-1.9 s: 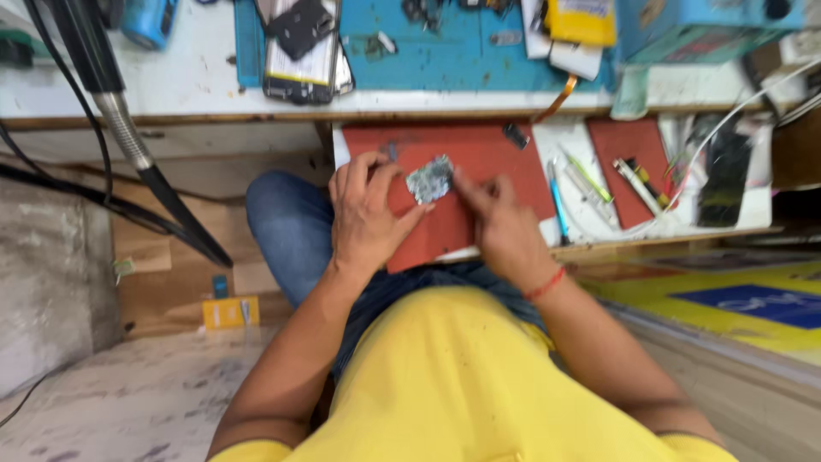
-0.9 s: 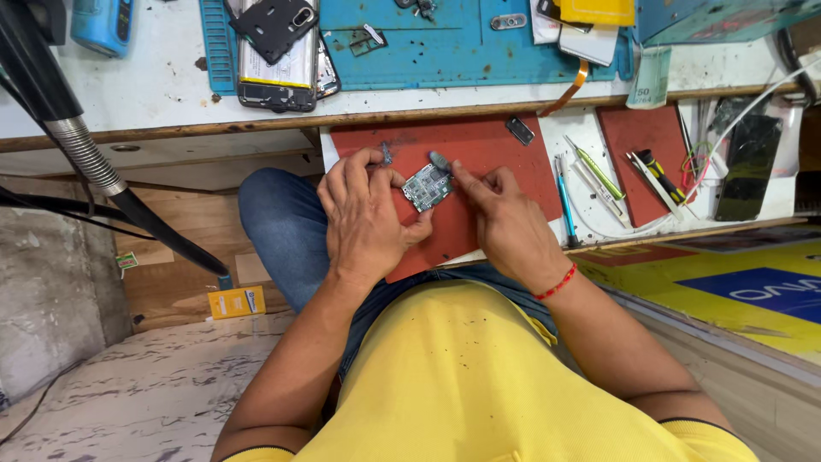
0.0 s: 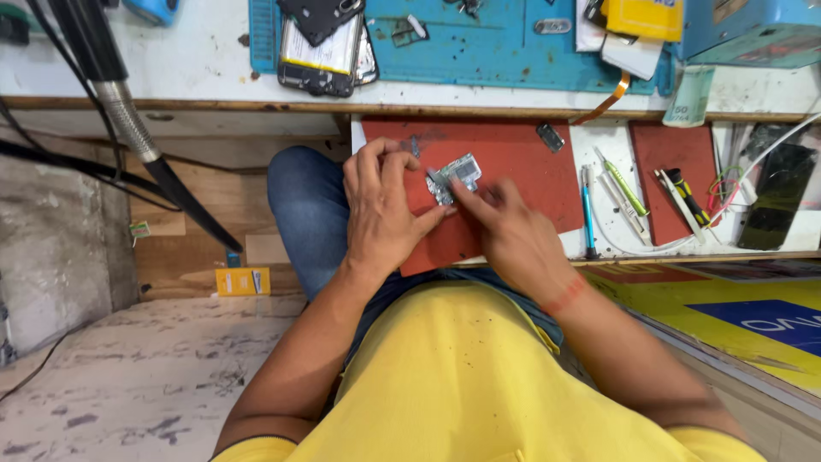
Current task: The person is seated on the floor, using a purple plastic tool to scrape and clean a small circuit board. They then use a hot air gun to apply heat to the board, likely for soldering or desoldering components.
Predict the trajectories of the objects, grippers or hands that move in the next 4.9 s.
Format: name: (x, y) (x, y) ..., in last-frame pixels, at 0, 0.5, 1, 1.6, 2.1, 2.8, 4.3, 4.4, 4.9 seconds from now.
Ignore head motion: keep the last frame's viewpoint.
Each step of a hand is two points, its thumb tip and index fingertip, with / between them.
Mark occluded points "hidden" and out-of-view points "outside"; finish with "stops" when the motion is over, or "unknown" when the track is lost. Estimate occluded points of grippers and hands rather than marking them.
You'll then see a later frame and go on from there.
purple toothbrush: (449, 187) (474, 165) (474, 194) (463, 189) (457, 189) (466, 186) (465, 161) (471, 167) (476, 161)
left hand: (445, 211)/(413, 164) (447, 206)/(423, 182) outside/(540, 410) outside/(616, 439) (449, 211)/(430, 175) (448, 206)/(422, 173) (451, 201)/(422, 170) (450, 202)/(422, 170) (446, 209)/(421, 174)
right hand: (494, 220)/(452, 180) (511, 210)/(484, 167) (512, 232)/(480, 195) (497, 224)/(472, 188) (503, 222)/(463, 188) (505, 225)/(470, 181) (509, 201)/(476, 162) (512, 202)/(479, 166) (515, 212)/(482, 165)

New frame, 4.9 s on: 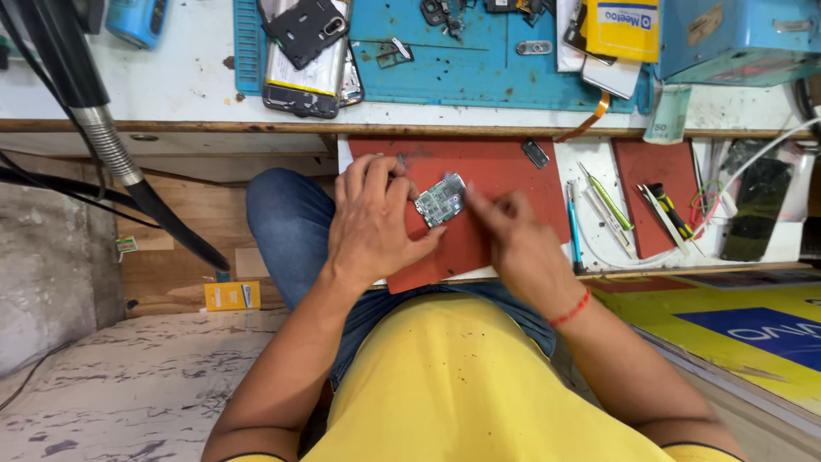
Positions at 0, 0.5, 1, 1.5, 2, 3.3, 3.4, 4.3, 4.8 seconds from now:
purple toothbrush: (463, 187) (462, 190) (459, 180) (452, 185) (457, 209) (443, 212) (461, 179) (438, 223) (445, 217)
right hand: (502, 237)/(469, 192) (499, 235)/(467, 195) (494, 230)/(464, 185) (488, 231)/(462, 191) (492, 243)/(461, 200) (479, 246)/(448, 204) (498, 230)/(471, 187) (486, 251)/(444, 212) (492, 254)/(450, 216)

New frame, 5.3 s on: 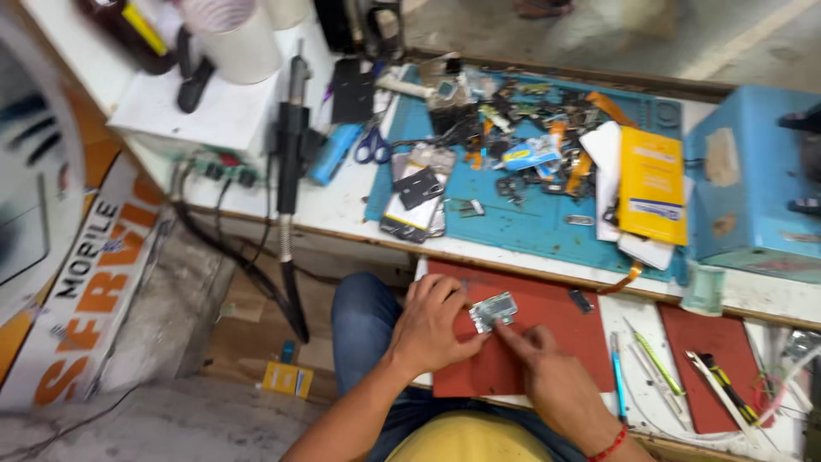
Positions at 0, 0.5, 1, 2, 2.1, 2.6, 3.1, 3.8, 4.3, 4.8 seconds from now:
small green circuit board: (493, 312) (496, 324) (494, 332) (498, 334) (494, 332) (494, 327) (510, 322) (525, 342) stops
purple toothbrush: (495, 322) (498, 330) (497, 334) (506, 334) (505, 319) (502, 332) (492, 340) (734, 314) (560, 356) (546, 370)
light green 50-rupee banknote: (703, 289) (703, 289) (703, 289) (703, 289) (703, 289) (703, 289) (703, 289) (700, 290) (507, 393) hidden
left hand: (480, 335)/(467, 299) (485, 346)/(471, 316) (484, 351)/(468, 315) (484, 354)/(469, 322) (484, 352)/(469, 322) (483, 348)/(470, 316) (486, 348)/(476, 318) (487, 353)/(477, 320) (514, 392)/(500, 372) (349, 379)/(336, 374)
right hand: (535, 355)/(502, 312) (535, 362)/(507, 321) (536, 369)/(507, 328) (536, 373)/(509, 333) (534, 364)/(510, 327) (534, 364)/(506, 322) (531, 374)/(507, 333) (705, 313)/(720, 311) (532, 372)/(526, 359) (522, 389)/(517, 372)

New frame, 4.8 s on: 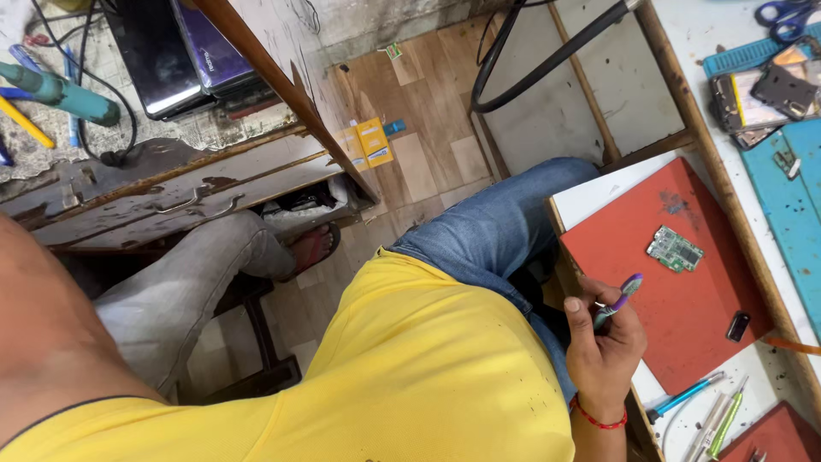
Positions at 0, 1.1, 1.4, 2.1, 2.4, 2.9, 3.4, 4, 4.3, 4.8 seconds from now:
small green circuit board: (675, 250) (675, 250) (584, 204) (601, 194) (607, 188) (612, 176) (619, 180) (619, 180) (617, 184) (620, 193)
purple toothbrush: (612, 307) (607, 252) (579, 237) (575, 227) (571, 236) (565, 226) (578, 226) (585, 221) (598, 229) (603, 236)
left hand: (454, 135)/(447, 120) (537, 244)/(562, 193) (549, 229)/(567, 196) (549, 228)/(573, 193) (552, 229)/(572, 188) (555, 221)/(578, 185) (557, 223)/(575, 187) (562, 223)/(573, 188) (564, 223)/(572, 186) (559, 227)/(576, 191)
right hand: (572, 299)/(582, 284) (586, 297)/(608, 252) (568, 285)/(583, 237) (574, 281)/(586, 230) (569, 286)/(583, 227) (568, 290)/(585, 234) (580, 280)/(597, 226) (578, 281)/(599, 229) (594, 283)/(613, 231) (591, 282)/(611, 234)

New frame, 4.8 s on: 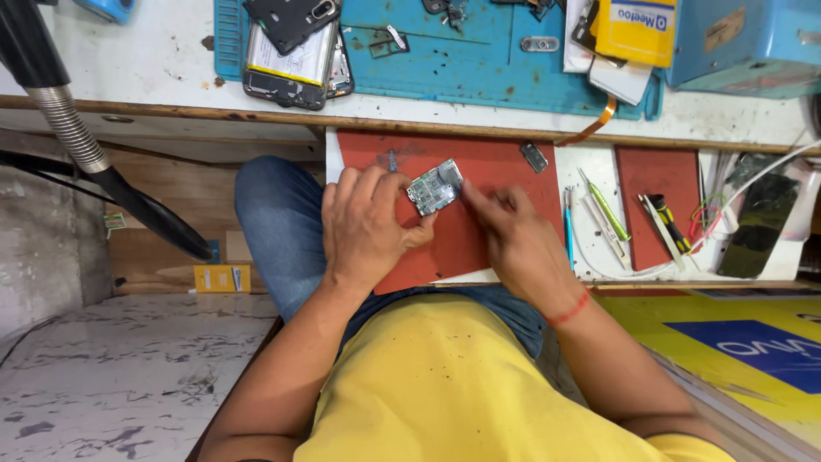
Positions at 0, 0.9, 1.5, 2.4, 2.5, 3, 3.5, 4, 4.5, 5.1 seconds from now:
purple toothbrush: (458, 184) (478, 190) (455, 188) (432, 194) (420, 204) (424, 199) (432, 199) (447, 205) (458, 216) (450, 187)
right hand: (490, 220)/(461, 178) (493, 223)/(460, 180) (485, 226)/(454, 180) (476, 231)/(443, 187) (471, 231)/(437, 190) (478, 231)/(447, 186) (484, 237)/(442, 190) (474, 235)/(444, 190) (474, 238)/(441, 190) (474, 224)/(447, 185)

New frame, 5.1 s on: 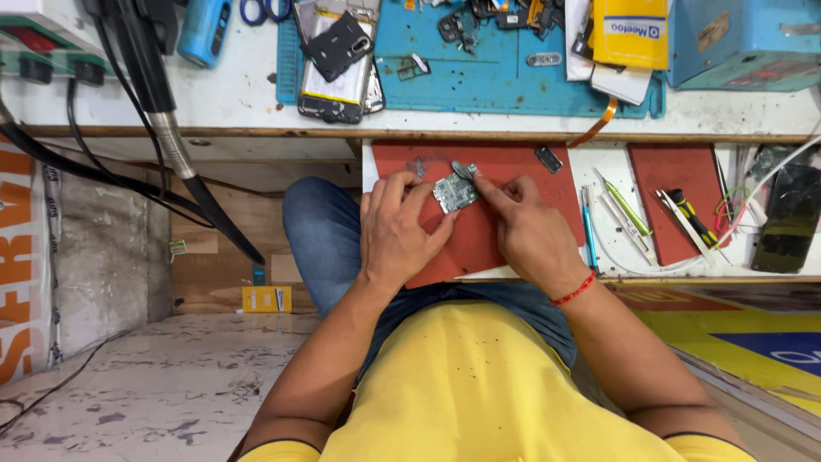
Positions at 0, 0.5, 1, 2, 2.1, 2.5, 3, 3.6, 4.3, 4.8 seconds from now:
purple toothbrush: (470, 176) (478, 173) (473, 184) (569, 208) (578, 191) (582, 196) stops
black hot air gun: (139, 56) (139, 56) (139, 56) (128, 64) (135, 61) (114, 57) (425, 242) (351, 237) (366, 239) (357, 245)
left hand: (453, 219)/(435, 188) (456, 219)/(436, 191) (453, 218)/(437, 189) (163, 81)/(106, 56) (168, 83)/(113, 59) (144, 57)/(97, 35) (389, 263)/(396, 243) (391, 221)/(388, 206) (405, 216)/(396, 198) (394, 223)/(386, 205)
right hand: (500, 225)/(473, 190) (513, 223)/(479, 186) (503, 225)/(473, 187) (562, 203)/(574, 180) (554, 209)/(566, 186) (546, 217)/(561, 192) (470, 242)/(464, 206) (485, 201)/(478, 160) (485, 191)/(467, 160) (478, 201)/(464, 174)

